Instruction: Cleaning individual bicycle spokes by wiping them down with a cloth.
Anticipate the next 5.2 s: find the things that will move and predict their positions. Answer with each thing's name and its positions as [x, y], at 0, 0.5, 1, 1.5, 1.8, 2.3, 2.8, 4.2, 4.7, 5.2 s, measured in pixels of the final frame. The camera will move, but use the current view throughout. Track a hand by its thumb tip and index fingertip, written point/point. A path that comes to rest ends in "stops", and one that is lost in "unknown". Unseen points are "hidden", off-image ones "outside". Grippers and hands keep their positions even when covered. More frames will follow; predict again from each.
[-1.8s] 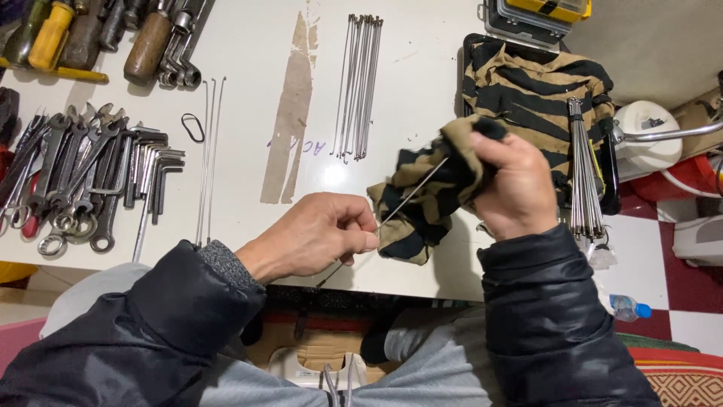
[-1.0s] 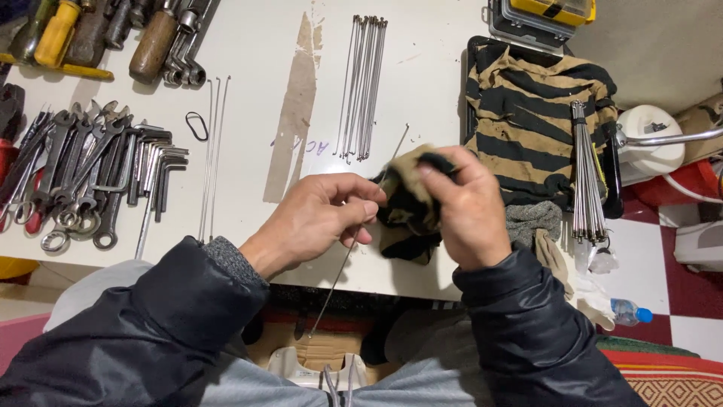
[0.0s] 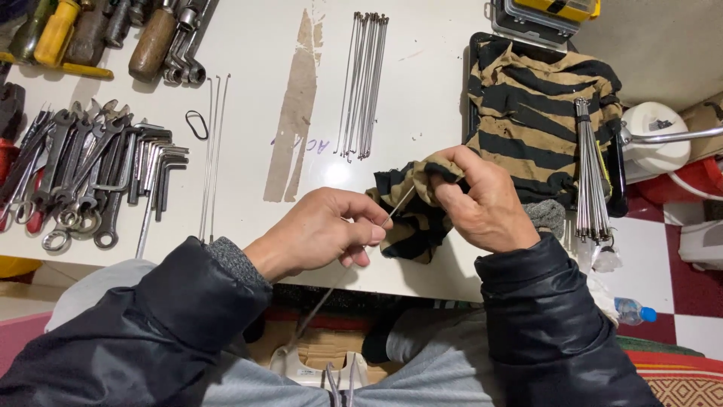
thin metal bicycle spoke: [363, 251] [359, 240] [364, 273] [363, 237] [365, 242] [408, 205] [400, 202] [411, 184] [417, 192] [435, 165]
black and tan striped rag: [417, 205] [421, 203] [413, 202] [427, 194] [404, 203] [441, 182] [426, 191] [424, 190] [438, 178] [427, 190]
left hand: [380, 232]/[388, 229] [377, 223]/[384, 223] [392, 237]/[396, 234] [378, 211]/[386, 212] [385, 215]/[393, 213] [386, 233]/[392, 228] [385, 222]/[397, 223] [381, 224]/[384, 222] [386, 229]/[393, 230] [382, 218]/[386, 212]
right hand: [440, 181]/[426, 169] [441, 179]/[432, 181] [437, 176]/[432, 168] [446, 154]/[441, 149] [410, 169]/[408, 163] [475, 134]/[477, 127] [438, 149]/[439, 150] [437, 140]/[440, 143] [470, 127]/[474, 130] [444, 142]/[448, 142]

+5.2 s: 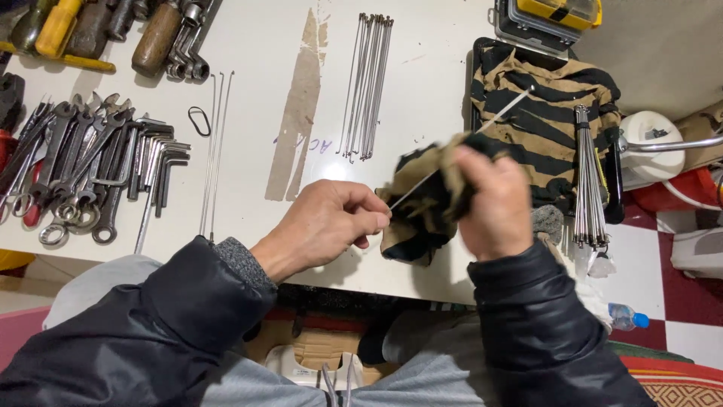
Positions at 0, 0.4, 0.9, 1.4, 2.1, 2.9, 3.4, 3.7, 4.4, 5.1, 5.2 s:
thin metal bicycle spoke: [439, 170] [446, 177] [431, 159] [448, 191] [437, 167] [440, 169] [428, 194] [436, 194] [443, 187] [451, 200] [445, 188]
black and tan striped rag: [432, 194] [451, 185] [412, 205] [469, 178] [430, 193] [430, 195] [447, 187] [456, 181] [449, 182] [467, 175] [462, 179]
left hand: [385, 221]/[389, 215] [388, 230]/[398, 229] [384, 220]/[389, 218] [394, 236]/[403, 239] [392, 219]/[394, 211] [388, 227]/[388, 221] [386, 237]/[392, 242] [396, 239]/[394, 245] [400, 241]/[398, 248] [404, 257]/[400, 261] [402, 245]/[397, 249]
right hand: [449, 147]/[453, 147] [488, 131]/[486, 135] [410, 176]/[416, 178] [525, 124]/[528, 123] [445, 150]/[444, 159] [443, 153]/[445, 161] [488, 133]/[484, 128] [504, 133]/[498, 128] [486, 139]/[481, 141] [522, 126]/[520, 130] [495, 135]/[490, 135]

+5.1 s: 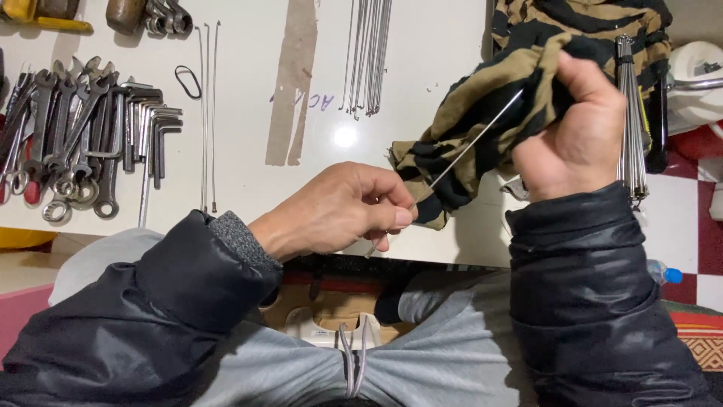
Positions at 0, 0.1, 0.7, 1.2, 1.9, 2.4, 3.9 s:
thin metal bicycle spoke: [463, 153] [456, 139] [464, 142] [422, 107] [399, 74] [376, 55] [425, 66]
black and tan striped rag: [483, 122] [477, 128] [477, 122] [418, 158] [401, 142] [388, 138] [414, 134]
left hand: [411, 219]/[406, 223] [409, 206]/[403, 211] [407, 214]/[409, 212] [392, 182]/[391, 178] [381, 155]/[386, 154] [362, 150]/[373, 141] [389, 142]/[395, 139]
right hand: [552, 56]/[549, 60] [518, 70]/[512, 70] [531, 55]/[526, 51] [414, 127]/[411, 119] [401, 117]/[392, 109] [398, 128]/[388, 89] [417, 129]/[423, 104]

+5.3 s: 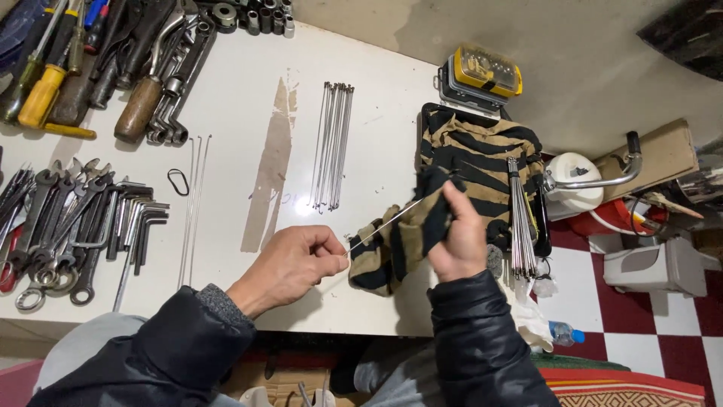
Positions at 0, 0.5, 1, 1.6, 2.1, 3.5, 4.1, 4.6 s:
thin metal bicycle spoke: [390, 219] [380, 222] [376, 220] [387, 227] [375, 222] [370, 226] [379, 241] [373, 228]
black and tan striped rag: [407, 235] [386, 242] [379, 237] [414, 238] [382, 245] [381, 241] [418, 238] [381, 248]
left hand: [341, 263]/[342, 260] [345, 261]/[345, 256] [345, 252]/[349, 250] [349, 257]/[356, 262] [349, 252]/[355, 252] [349, 254]/[359, 251] [352, 269]/[355, 261] [348, 258]/[348, 252]
right hand: [441, 182]/[433, 189] [412, 203]/[409, 205] [392, 208]/[389, 209] [452, 178]/[442, 177] [396, 200]/[395, 204] [388, 211]/[383, 213] [444, 182]/[438, 191] [388, 211]/[395, 229]

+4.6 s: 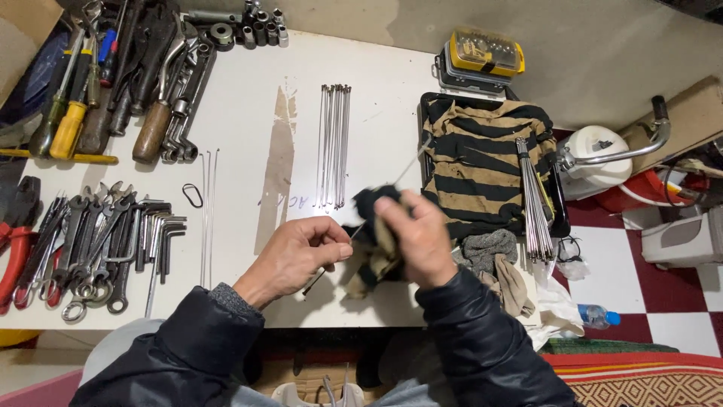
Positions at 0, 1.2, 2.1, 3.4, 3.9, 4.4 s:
thin metal bicycle spoke: [368, 219] [372, 222] [357, 220] [372, 237] [369, 225] [366, 219]
black and tan striped rag: [377, 239] [389, 230] [366, 241] [406, 224] [385, 229] [383, 228]
left hand: [347, 251]/[347, 245] [348, 254]/[354, 253] [346, 252]/[347, 245] [351, 262]/[360, 263] [352, 257]/[355, 250] [346, 251]/[351, 241]
right hand: [380, 202]/[389, 219] [391, 190]/[395, 200] [361, 217]/[370, 231] [432, 161]/[428, 177] [390, 195]/[389, 197] [386, 193]/[389, 199]

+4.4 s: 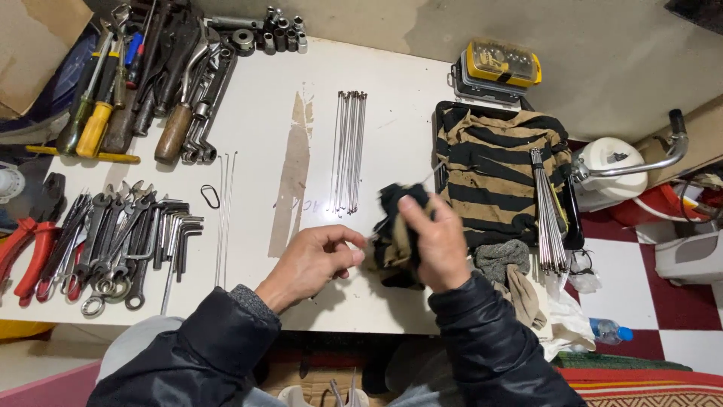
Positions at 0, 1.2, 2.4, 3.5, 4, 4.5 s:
thin metal bicycle spoke: [381, 225] [362, 224] [372, 227] [372, 231] [374, 236] [369, 240]
black and tan striped rag: [398, 235] [399, 237] [414, 236] stops
left hand: [360, 256]/[364, 246] [353, 238]/[358, 234] [353, 240]/[359, 235] [356, 242]/[364, 241] stops
right hand: [402, 200]/[405, 206] [407, 199]/[410, 217] [424, 190]/[426, 197] [439, 195]/[439, 191] [444, 208]/[443, 197] [442, 209]/[444, 194]

